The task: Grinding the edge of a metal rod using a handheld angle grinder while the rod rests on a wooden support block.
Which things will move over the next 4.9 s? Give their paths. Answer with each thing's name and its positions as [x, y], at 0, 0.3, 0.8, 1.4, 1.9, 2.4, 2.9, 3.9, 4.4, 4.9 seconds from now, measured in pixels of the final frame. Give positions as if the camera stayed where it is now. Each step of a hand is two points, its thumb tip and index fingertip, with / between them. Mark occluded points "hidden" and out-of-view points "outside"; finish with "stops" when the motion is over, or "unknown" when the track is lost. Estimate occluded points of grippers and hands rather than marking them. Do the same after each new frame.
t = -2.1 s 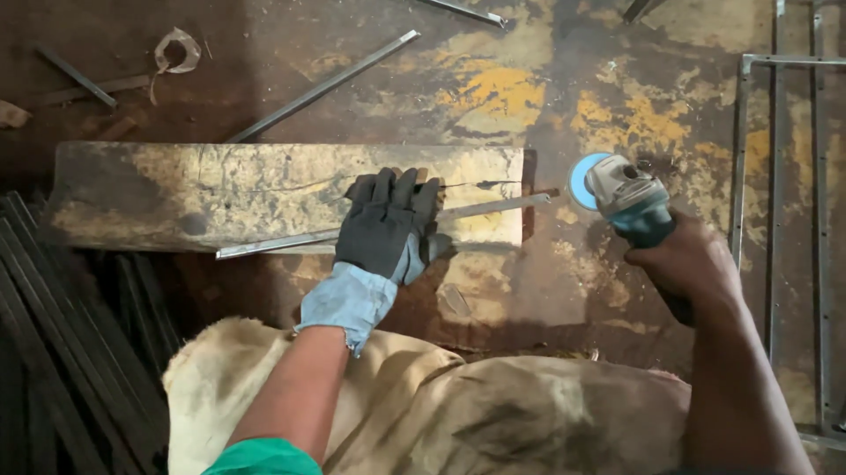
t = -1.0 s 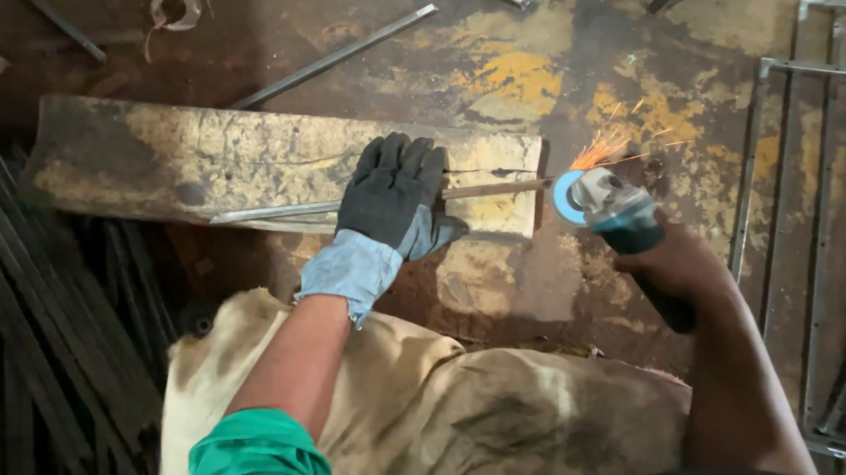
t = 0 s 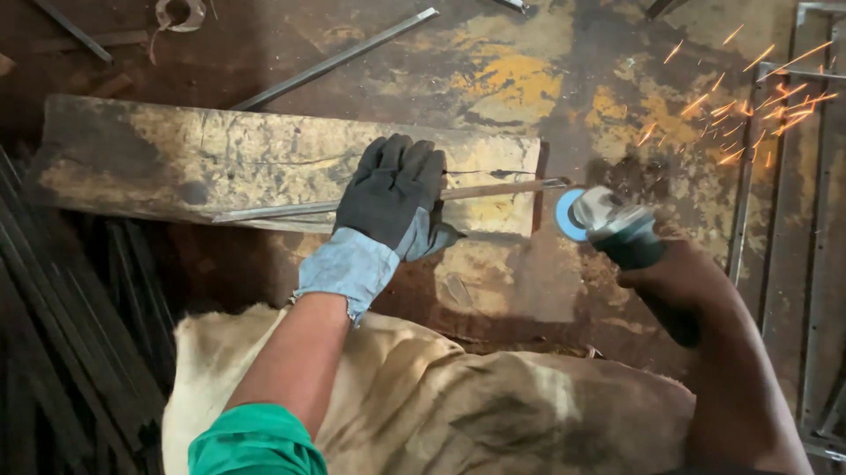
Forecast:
angle grinder with blue disc: [631, 247] [639, 238] [644, 226] [612, 223] [595, 219] [610, 215] [628, 245] [628, 244] [615, 237] [632, 239]
square metal rod: [389, 202] [387, 195] [377, 198] [377, 197] [376, 195] [383, 196] [379, 201] [376, 217] [378, 213] [383, 205]
left hand: [451, 236]/[434, 156] [454, 253]/[446, 165] [430, 196]/[429, 165] [430, 195]/[432, 166] [434, 191]/[435, 166] [434, 201]/[446, 178] [427, 192]/[429, 166] [460, 272]/[443, 181] [458, 274]/[441, 186] [461, 258]/[441, 170]
right hand: [624, 280]/[645, 267] [634, 270]/[655, 264] [630, 264]/[657, 239] [602, 257]/[633, 233] [586, 253]/[616, 229] [599, 251]/[627, 229] [629, 276]/[605, 258] [619, 269]/[625, 264] [608, 270]/[638, 247] [622, 272]/[643, 253]

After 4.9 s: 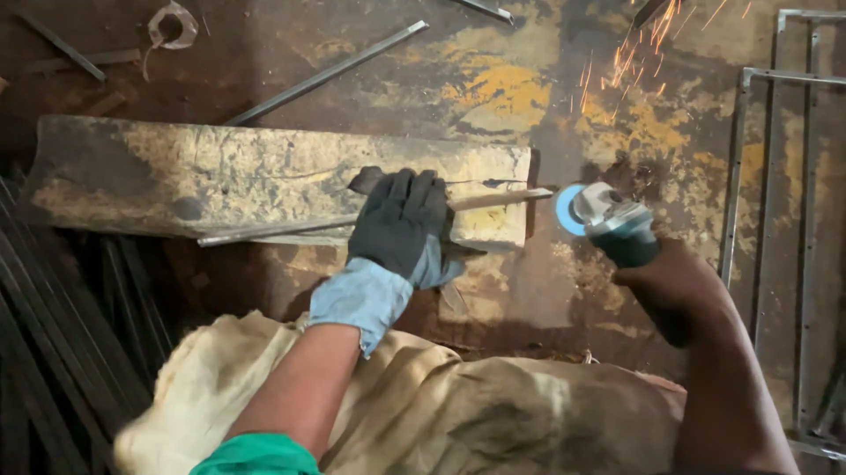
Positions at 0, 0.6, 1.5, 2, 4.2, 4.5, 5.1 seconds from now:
angle grinder with blue disc: [627, 245] [606, 213] [615, 231] [619, 250] hidden hidden [686, 203]
square metal rod: [378, 216] [368, 208] [372, 206] [379, 216] [404, 221] [364, 208] [279, 181]
left hand: [457, 268]/[436, 180] [457, 256]/[435, 162] [456, 254]/[440, 161] [458, 273]/[438, 173] [411, 219]/[417, 204] [408, 154]/[408, 119] [294, 135]/[212, 119]
right hand: [617, 278]/[638, 258] [594, 248]/[624, 232] [603, 263]/[636, 234] [614, 280]/[638, 263] unknown

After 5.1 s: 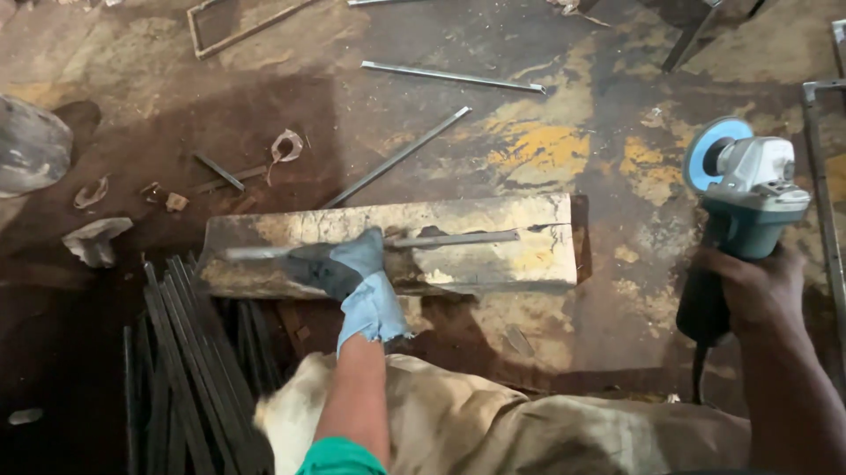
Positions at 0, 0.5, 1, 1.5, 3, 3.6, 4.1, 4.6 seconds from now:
angle grinder with blue disc: [740, 224] [726, 231] [681, 257] [651, 272] [645, 265] [658, 266] [676, 271] [656, 268]
square metal rod: [370, 245] [405, 261] [432, 271] [437, 273] stops
left hand: [378, 212]/[328, 209] [440, 251]/[413, 216] [474, 255]/[475, 239] [477, 259]/[489, 237] [478, 257]/[492, 237] [517, 291]/[508, 245] [513, 300]/[514, 250] [500, 273]/[504, 241]
right hand: [705, 253]/[718, 233] [693, 263]/[721, 244] [669, 287]/[702, 269] [653, 308]/[678, 272] [649, 305]/[671, 267] [663, 301]/[688, 267] [671, 309]/[700, 268] [652, 307]/[677, 267]

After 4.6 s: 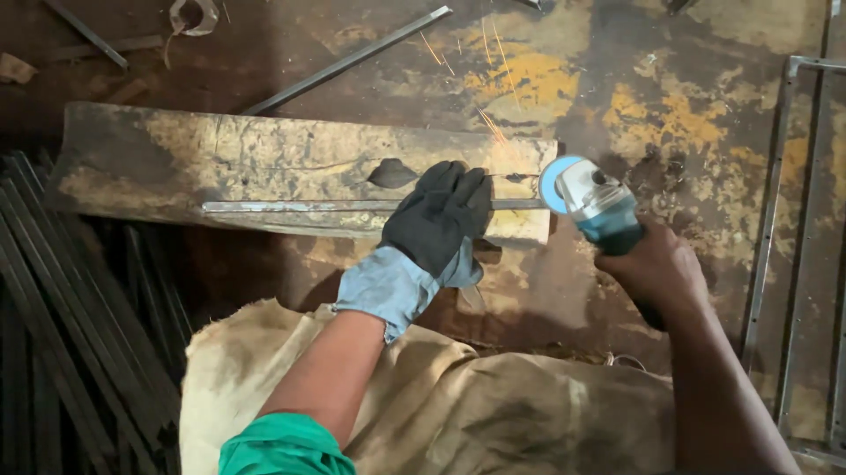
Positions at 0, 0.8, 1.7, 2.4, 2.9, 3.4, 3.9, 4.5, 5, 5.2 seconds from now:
angle grinder with blue disc: [608, 224] [595, 217] [632, 231] [621, 252] [620, 243] [617, 247] [651, 253] [624, 252] [609, 255] [608, 253]
left hand: [448, 216]/[455, 178] [476, 259]/[478, 186] [463, 255]/[460, 183] [456, 241]/[457, 176] [465, 259]/[455, 177] [464, 244]/[455, 169] [444, 198]/[439, 188] [455, 213]/[454, 168] [440, 202]/[450, 170] [439, 204]/[452, 167]
right hand: [598, 265]/[625, 225] [587, 256]/[620, 211] [623, 271]/[656, 225] [614, 288]/[639, 258] [611, 278]/[635, 252] [611, 281]/[635, 249] [640, 281]/[650, 278] [612, 277]/[614, 267] [598, 281]/[602, 270] [597, 280]/[600, 276]

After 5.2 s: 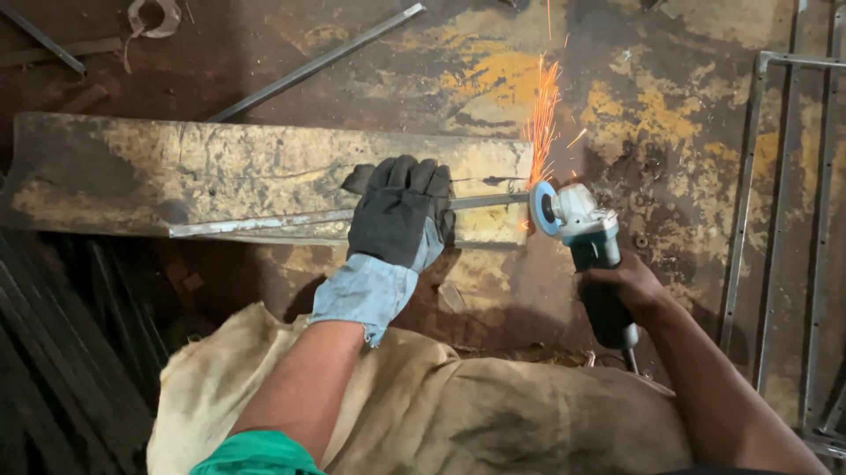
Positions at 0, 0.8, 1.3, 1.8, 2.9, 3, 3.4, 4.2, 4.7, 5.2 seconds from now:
angle grinder with blue disc: [595, 252] [596, 250] [597, 253] [603, 252] [598, 242] [599, 241] [600, 239] [596, 224] [607, 215] [634, 236]
square metal rod: [353, 215] [356, 212] [351, 208] [355, 206] [351, 205] [355, 210] [356, 210] [358, 217] [367, 217] [363, 230]
left hand: [428, 204]/[441, 167] [431, 201]/[442, 164] [423, 196]/[442, 167] [425, 193]/[441, 163] [429, 193]/[450, 169] [426, 193]/[445, 168] [434, 201]/[445, 164] [463, 266]/[448, 177] [477, 284]/[449, 180] [433, 214]/[434, 189]
right hand: [584, 279]/[586, 275] [586, 277]/[590, 263] [584, 277]/[589, 249] [594, 275]/[595, 263] [586, 269]/[588, 245] [585, 267]/[588, 245] [586, 260]/[588, 245] [589, 256]/[625, 226] [597, 249]/[629, 215] [619, 269]/[650, 231]

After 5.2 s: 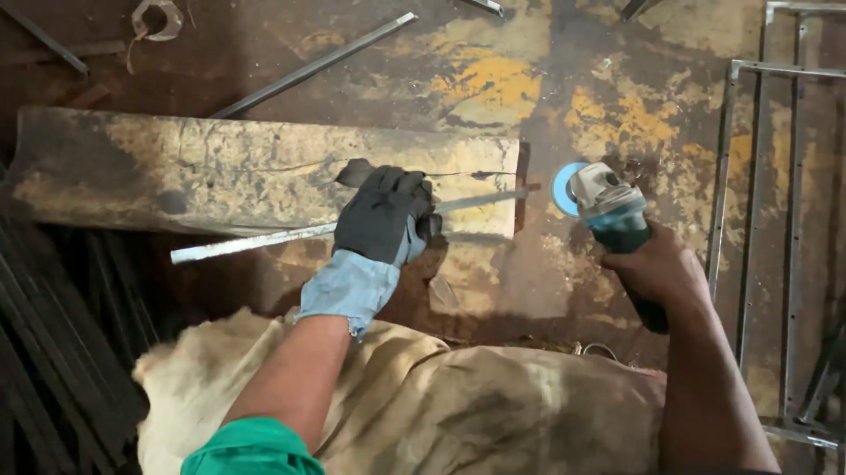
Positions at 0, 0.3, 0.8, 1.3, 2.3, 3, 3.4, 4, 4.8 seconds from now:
angle grinder with blue disc: [620, 230] [630, 239] [599, 243] [590, 241] [590, 233] [588, 235] [612, 246] [611, 242] [599, 252]
left hand: [423, 209]/[423, 184] [432, 206]/[432, 194] [437, 212]/[434, 203] [436, 210]/[433, 192] [435, 210]/[433, 197] [436, 207]/[432, 188] [433, 210]/[430, 190] [435, 218]/[434, 209] [440, 214]/[432, 191]
right hand: [606, 262]/[636, 225] [613, 270]/[640, 246] [588, 279]/[610, 242] [580, 277]/[604, 236] [578, 271]/[599, 235] [579, 273]/[601, 237] [604, 277]/[619, 247] [617, 266]/[586, 250] [599, 268]/[583, 262]

